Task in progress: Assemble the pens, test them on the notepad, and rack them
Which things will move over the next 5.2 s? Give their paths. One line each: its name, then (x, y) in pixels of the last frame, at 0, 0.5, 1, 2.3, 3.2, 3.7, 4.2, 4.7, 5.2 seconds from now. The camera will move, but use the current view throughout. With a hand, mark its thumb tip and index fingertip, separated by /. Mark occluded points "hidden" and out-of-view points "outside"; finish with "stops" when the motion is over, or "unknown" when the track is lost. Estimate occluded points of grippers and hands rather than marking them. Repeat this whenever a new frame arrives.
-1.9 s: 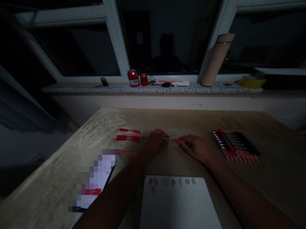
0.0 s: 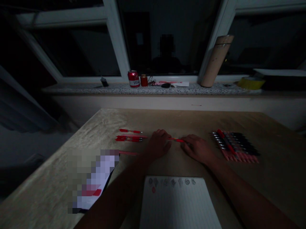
clear pen barrel with red clip: (185, 142) (183, 143) (182, 140) (180, 143) stops
red pen grip sleeve: (178, 141) (175, 142) (171, 140) hidden hidden hidden hidden hidden hidden
left hand: (171, 142)/(171, 139) (172, 143)/(173, 141) (168, 141)/(168, 140) (173, 142)/(171, 144) (173, 141)/(169, 146) stops

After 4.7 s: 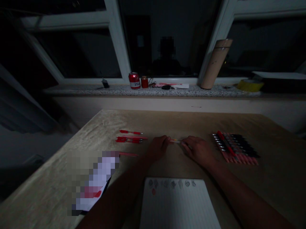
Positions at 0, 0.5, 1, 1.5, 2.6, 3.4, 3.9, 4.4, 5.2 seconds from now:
clear pen barrel with red clip: (183, 144) (182, 144) (189, 144) (185, 144) hidden hidden hidden (184, 150) (179, 153)
translucent white pen cam tube: (174, 142) (174, 142) (180, 142) (180, 144) hidden (180, 144) stops
left hand: (170, 139)/(168, 145) (172, 141)/(169, 146) (169, 139)/(166, 144) (174, 147)/(172, 144) (174, 151)/(172, 148) (169, 149)/(167, 147) (170, 148)/(169, 147) (167, 139)/(165, 142) (154, 130)/(155, 135)
right hand: (183, 145)/(182, 145) (183, 145)/(179, 142) (187, 144)/(185, 142) (185, 148)/(184, 145) (181, 150)/(177, 148) (182, 149)/(179, 148) (185, 148)/(181, 146) (184, 151)/(179, 149) (202, 132)/(202, 138)

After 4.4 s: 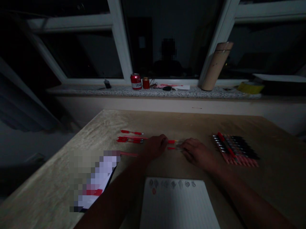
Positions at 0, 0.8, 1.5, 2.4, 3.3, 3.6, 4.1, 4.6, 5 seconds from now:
left hand: (168, 140)/(166, 142) (154, 130)/(156, 136) (156, 131)/(156, 136) (157, 131)/(157, 139) (170, 148)/(170, 149) (173, 148)/(173, 148) stops
right hand: (184, 152)/(180, 150) (202, 133)/(203, 139) (202, 133)/(203, 139) (197, 135)/(197, 143) (182, 148)/(179, 149) stops

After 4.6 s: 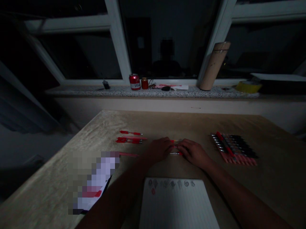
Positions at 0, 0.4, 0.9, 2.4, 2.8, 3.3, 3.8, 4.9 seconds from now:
clear pen barrel with red clip: (177, 153) (177, 153) (182, 151) (180, 148) (180, 148) (180, 147) (178, 145) (177, 142)
left hand: (173, 148)/(173, 147) (172, 148)/(174, 147) (170, 145)/(172, 144) (171, 147)/(174, 144) (172, 146)/(173, 144) (171, 146)/(172, 143) (170, 146)/(173, 143) (176, 148)/(177, 141)
right hand: (179, 147)/(178, 150) (179, 148)/(178, 148) (178, 153)/(179, 153) (178, 151)/(178, 149) (178, 151)/(177, 147) (179, 150)/(176, 147) (180, 148)/(177, 145) (181, 146)/(178, 135)

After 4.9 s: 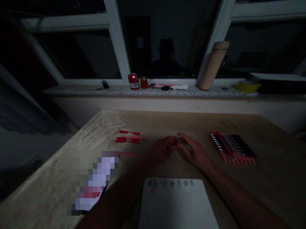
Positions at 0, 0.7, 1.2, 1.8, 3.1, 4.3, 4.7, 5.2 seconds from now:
left hand: (176, 148)/(176, 140) (173, 145)/(172, 141) (172, 147)/(170, 143) (174, 154)/(175, 149) stops
right hand: (180, 146)/(178, 135) (181, 145)/(177, 143) (183, 143)/(177, 140) (186, 137)/(182, 130) (182, 141)/(179, 134) (180, 142)/(179, 142) stops

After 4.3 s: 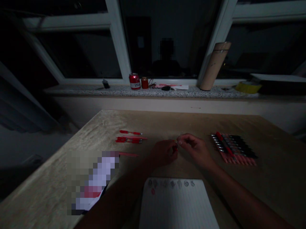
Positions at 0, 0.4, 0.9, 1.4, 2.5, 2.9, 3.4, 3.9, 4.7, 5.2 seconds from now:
clear pen barrel with red clip: (175, 147) (175, 147) (175, 147) (175, 147) (175, 147) (175, 146) (171, 138) (171, 138) (174, 140) (175, 141)
red ink refill: hidden hidden hidden hidden hidden hidden (175, 141) (177, 141) (185, 116) (183, 117)
left hand: (176, 153)/(177, 150) (176, 153)/(177, 151) (176, 153)/(176, 151) (176, 153)/(176, 151) (177, 152)/(177, 151) (178, 152)/(175, 153) (172, 146)/(173, 145) (172, 146)/(172, 145) (174, 150)/(175, 145) (174, 151)/(174, 148)
right hand: (180, 142)/(179, 143) (180, 143)/(178, 143) (181, 143)/(178, 143) (181, 143)/(178, 142) (180, 143)/(177, 142) (179, 143)/(177, 143) (180, 143)/(176, 139) (184, 144)/(183, 146) (182, 127)/(182, 125) (179, 128)/(179, 125)

